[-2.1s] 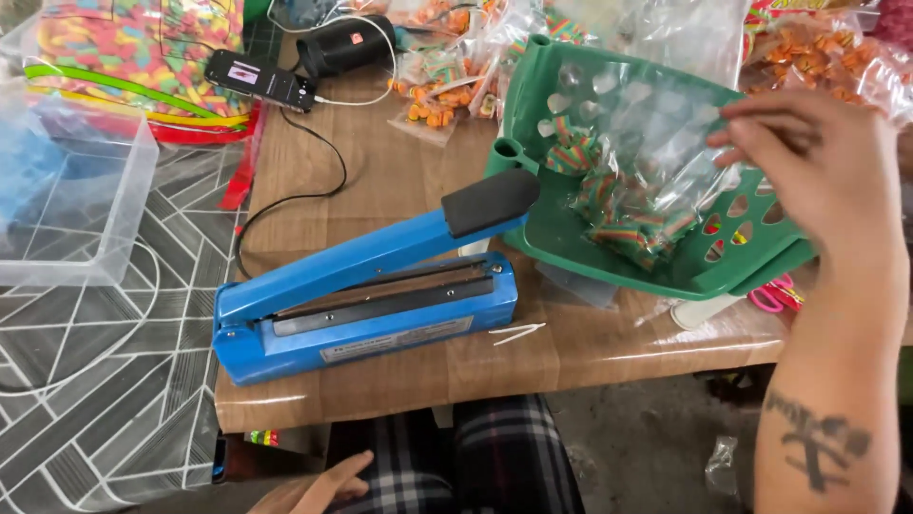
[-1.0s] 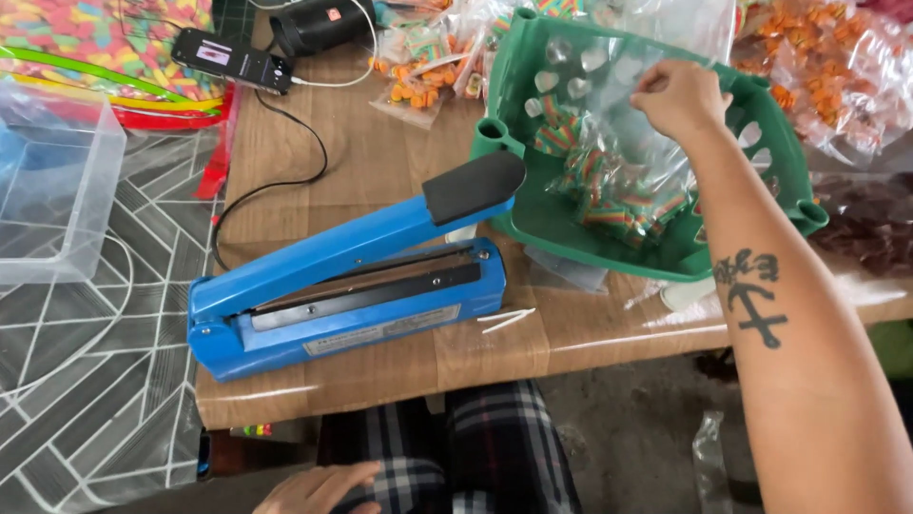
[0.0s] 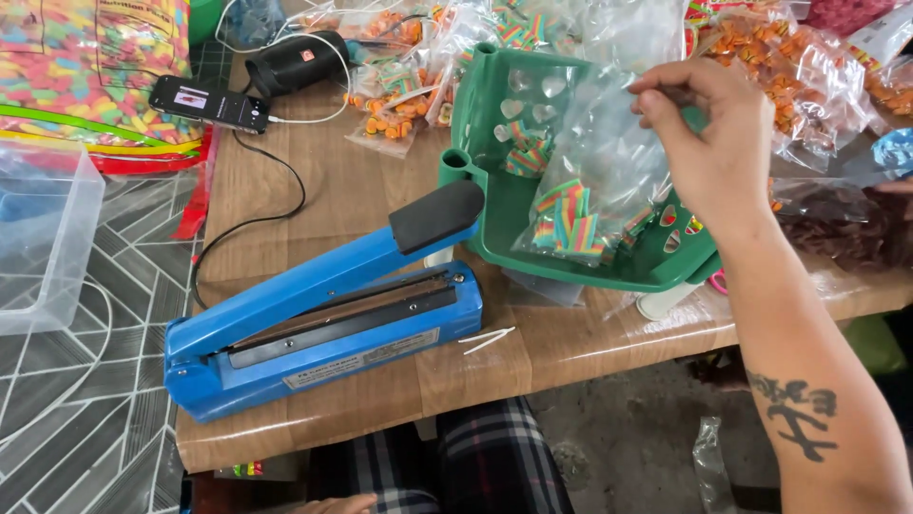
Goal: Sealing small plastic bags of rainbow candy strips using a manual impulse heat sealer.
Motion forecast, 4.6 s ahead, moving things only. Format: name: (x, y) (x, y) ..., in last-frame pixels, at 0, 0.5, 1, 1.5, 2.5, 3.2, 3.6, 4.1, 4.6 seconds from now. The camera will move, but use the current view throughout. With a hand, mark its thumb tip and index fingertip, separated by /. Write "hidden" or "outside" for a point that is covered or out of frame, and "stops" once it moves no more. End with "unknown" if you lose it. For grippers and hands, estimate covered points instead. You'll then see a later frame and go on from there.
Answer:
small clear bag of rainbow candy strips: (592, 178) (598, 199) (452, 389) (472, 404) (422, 379) (353, 385) (347, 354) (338, 352) (295, 362)
left hand: outside/(381, 486) (405, 498)/(411, 451) (481, 431)/(441, 357) (409, 444)/(389, 468) (379, 421)/(377, 402) (314, 378)/(320, 364) (270, 262)/(268, 253) (324, 292)/(342, 283) (300, 308)/(321, 297)
right hand: (649, 92)/(634, 92) (664, 133)/(657, 127) (548, 367)/(532, 311) (563, 374)/(516, 364) (506, 377)/(488, 369) (403, 338)/(403, 345) (384, 306)/(379, 304) (388, 290)/(381, 291) (360, 285)/(361, 291)

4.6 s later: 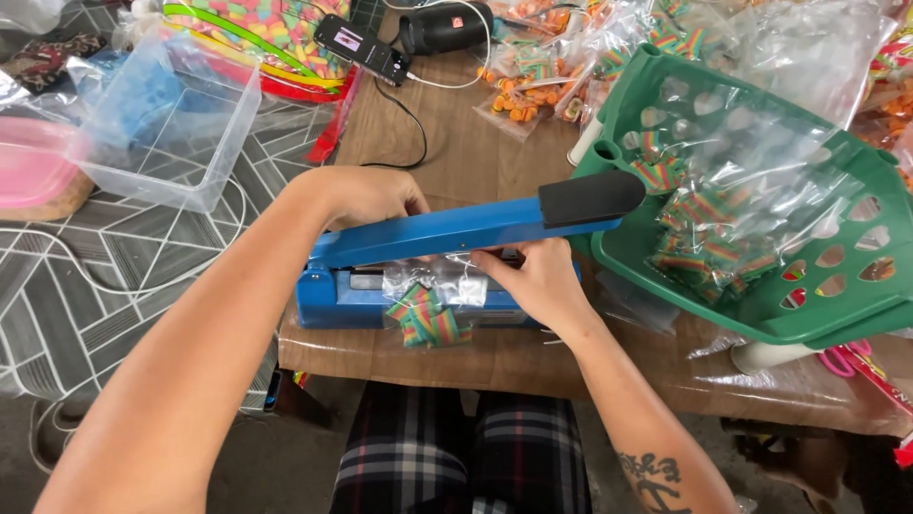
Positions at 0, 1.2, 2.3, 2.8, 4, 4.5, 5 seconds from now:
blue impulse heat sealer: (449, 257) (449, 257) (461, 280) (451, 286) stops
small clear bag of rainbow candy strips: (432, 300) (421, 299) (447, 318) stops
left hand: (422, 256)/(438, 252) (385, 248)/(404, 239) (476, 217)/(441, 238) (573, 217)/(548, 234) (568, 215)/(542, 247) stops
right hand: (478, 251)/(475, 257) (480, 271)/(497, 235) (612, 258)/(578, 231) (615, 260)/(582, 235) stops

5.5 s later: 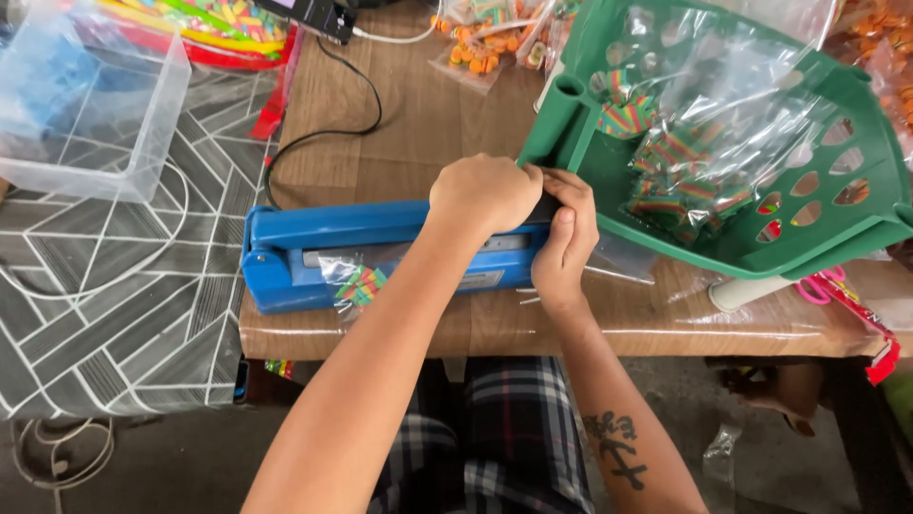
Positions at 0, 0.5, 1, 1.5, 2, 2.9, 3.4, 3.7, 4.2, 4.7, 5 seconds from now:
blue impulse heat sealer: (402, 253) (403, 254) (406, 255) (401, 258) (400, 244) (391, 219) stops
small clear bag of rainbow candy strips: (354, 283) (354, 283) (354, 283) (354, 283) (354, 283) (354, 283) (354, 283) (354, 283) (363, 269) (343, 277) (358, 355)
left hand: (526, 165)/(504, 202) (526, 165)/(504, 205) (526, 168)/(505, 207) (544, 189)/(541, 180) (410, 469)/(429, 456) (409, 459)/(426, 452) (410, 457)/(427, 448) (406, 458)/(425, 448) (408, 456)/(425, 448) (427, 443)/(443, 437) (432, 445)/(410, 404)
right hand: (573, 209)/(541, 183) (574, 210)/(542, 185) (574, 212)/(543, 187) (570, 220)/(544, 198) (564, 202)/(545, 177) (568, 173)/(605, 125) (282, 320)/(321, 238) (358, 276)/(369, 226) (416, 220)/(424, 222) (408, 262)/(408, 268) (440, 363)/(428, 363)

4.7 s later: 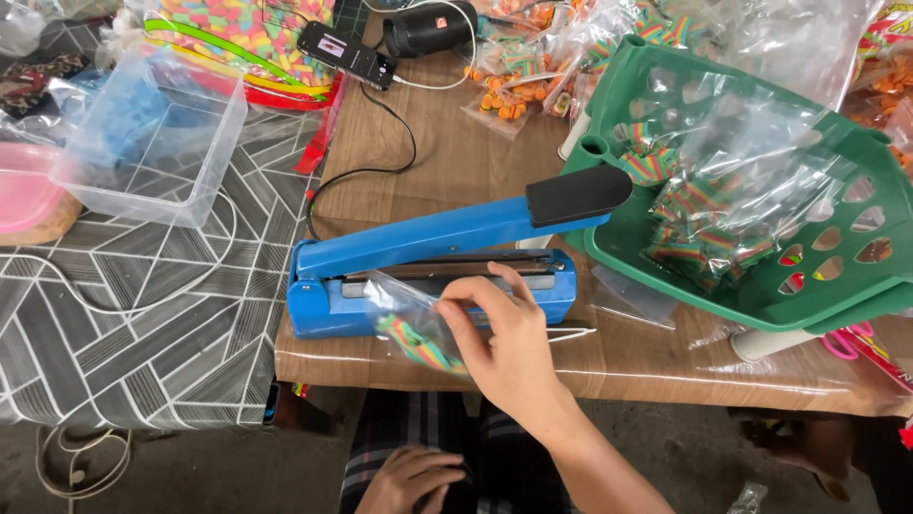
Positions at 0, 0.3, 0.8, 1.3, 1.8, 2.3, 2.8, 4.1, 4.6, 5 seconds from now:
small clear bag of rainbow candy strips: (417, 328) (421, 396) (446, 489) hidden hidden hidden hidden hidden hidden hidden
small clear bag of rainbow candy strips: hidden hidden hidden (720, 223) (707, 203) (640, 404) (551, 385) (444, 314) (447, 314) (426, 315)
left hand: (447, 479)/(462, 474) (463, 483)/(444, 440) (439, 488)/(408, 465) (410, 477)/(412, 439) (422, 478)/(422, 469) (612, 484)/(529, 315) (503, 405)/(500, 396) (410, 217)/(424, 211) (436, 283)/(440, 263) (404, 264)/(424, 253)
right hand: (446, 302)/(446, 308) (476, 402)/(465, 402) outside (788, 130)/(780, 117) (690, 107)/(702, 108) (712, 331)/(717, 295) (631, 384)/(607, 379) (478, 270)/(471, 269) (479, 262)/(480, 269) (455, 256)/(477, 270)

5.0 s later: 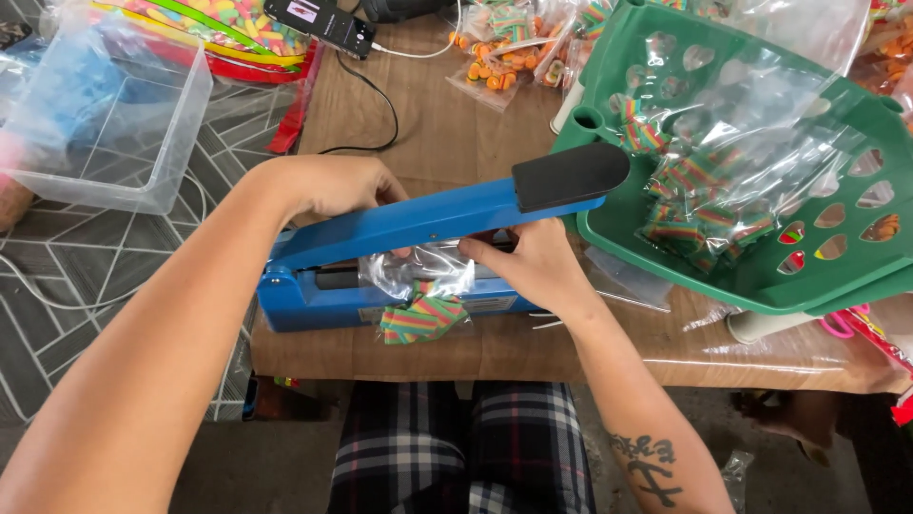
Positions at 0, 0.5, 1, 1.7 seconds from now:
small clear bag of rainbow candy strips: (419, 296) (396, 299) stops
left hand: (394, 243)/(415, 231) (362, 242)/(387, 230) (364, 240)/(394, 221) (369, 238)/(385, 232)
right hand: (448, 233)/(471, 248) (430, 240)/(448, 238) (453, 235)/(483, 235) (558, 218)/(554, 181)

